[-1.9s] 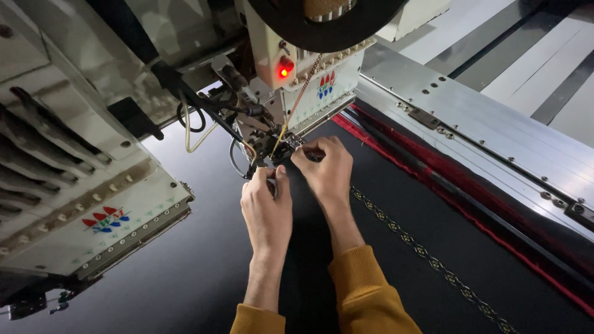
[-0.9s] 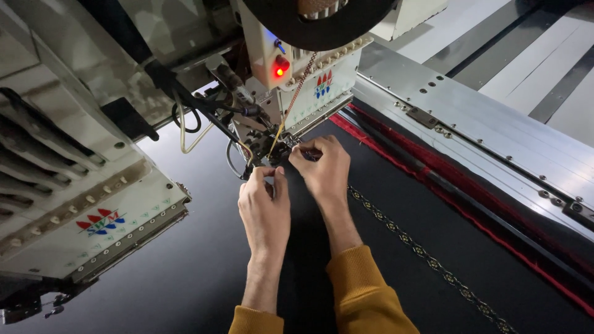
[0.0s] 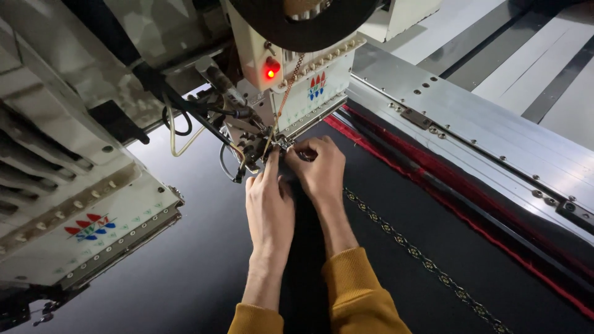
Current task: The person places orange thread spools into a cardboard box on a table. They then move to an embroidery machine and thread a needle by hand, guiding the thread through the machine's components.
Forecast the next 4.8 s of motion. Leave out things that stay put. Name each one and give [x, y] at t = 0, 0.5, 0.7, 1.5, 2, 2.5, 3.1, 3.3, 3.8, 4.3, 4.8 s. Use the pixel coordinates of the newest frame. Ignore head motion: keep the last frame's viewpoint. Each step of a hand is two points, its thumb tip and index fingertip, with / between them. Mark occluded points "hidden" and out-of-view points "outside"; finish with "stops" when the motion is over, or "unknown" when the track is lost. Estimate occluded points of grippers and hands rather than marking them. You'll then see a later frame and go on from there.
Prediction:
thin embroidery thread: [279, 153] [283, 150] [283, 152] [284, 148] [275, 165] [285, 156] [287, 146] [287, 145] [285, 154] [266, 166] [292, 176]
left hand: [281, 183]/[277, 147] [282, 172]/[284, 148] [282, 171]/[280, 154] [278, 156]/[282, 160] [265, 189]/[269, 178] [279, 173]/[278, 163] [285, 153]/[282, 160] [286, 155]/[282, 161] [281, 163]/[283, 157] [247, 192]/[240, 194] [287, 188]/[284, 189]
right hand: [289, 153]/[294, 151] [292, 151]/[295, 147] [290, 151]/[294, 148] [292, 149]/[294, 143] [293, 158]/[290, 150] [295, 152]/[296, 147] [297, 149]/[295, 144] [298, 150]/[296, 145] [296, 151]/[297, 146] [296, 153]/[293, 144] [306, 157]/[291, 148]

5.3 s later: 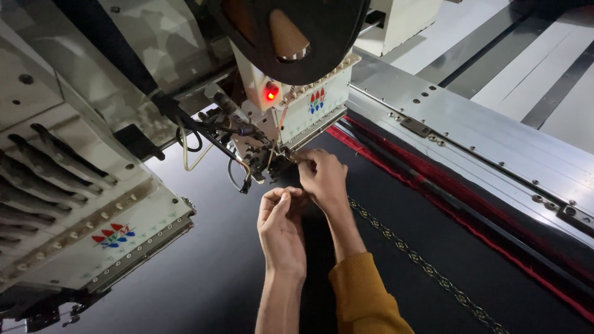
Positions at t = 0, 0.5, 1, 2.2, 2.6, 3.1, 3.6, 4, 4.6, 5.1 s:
thin embroidery thread: [292, 185] [295, 186] [311, 182] hidden hidden hidden hidden hidden hidden hidden
left hand: [287, 195]/[286, 195] [291, 197]/[294, 200] [314, 194]/[313, 194] [297, 272]/[261, 236] [256, 294]/[257, 274] outside unknown
right hand: [303, 164]/[292, 157] [300, 162]/[307, 169] [322, 134]/[324, 146] [317, 218]/[311, 191] [318, 307]/[296, 268] outside unknown

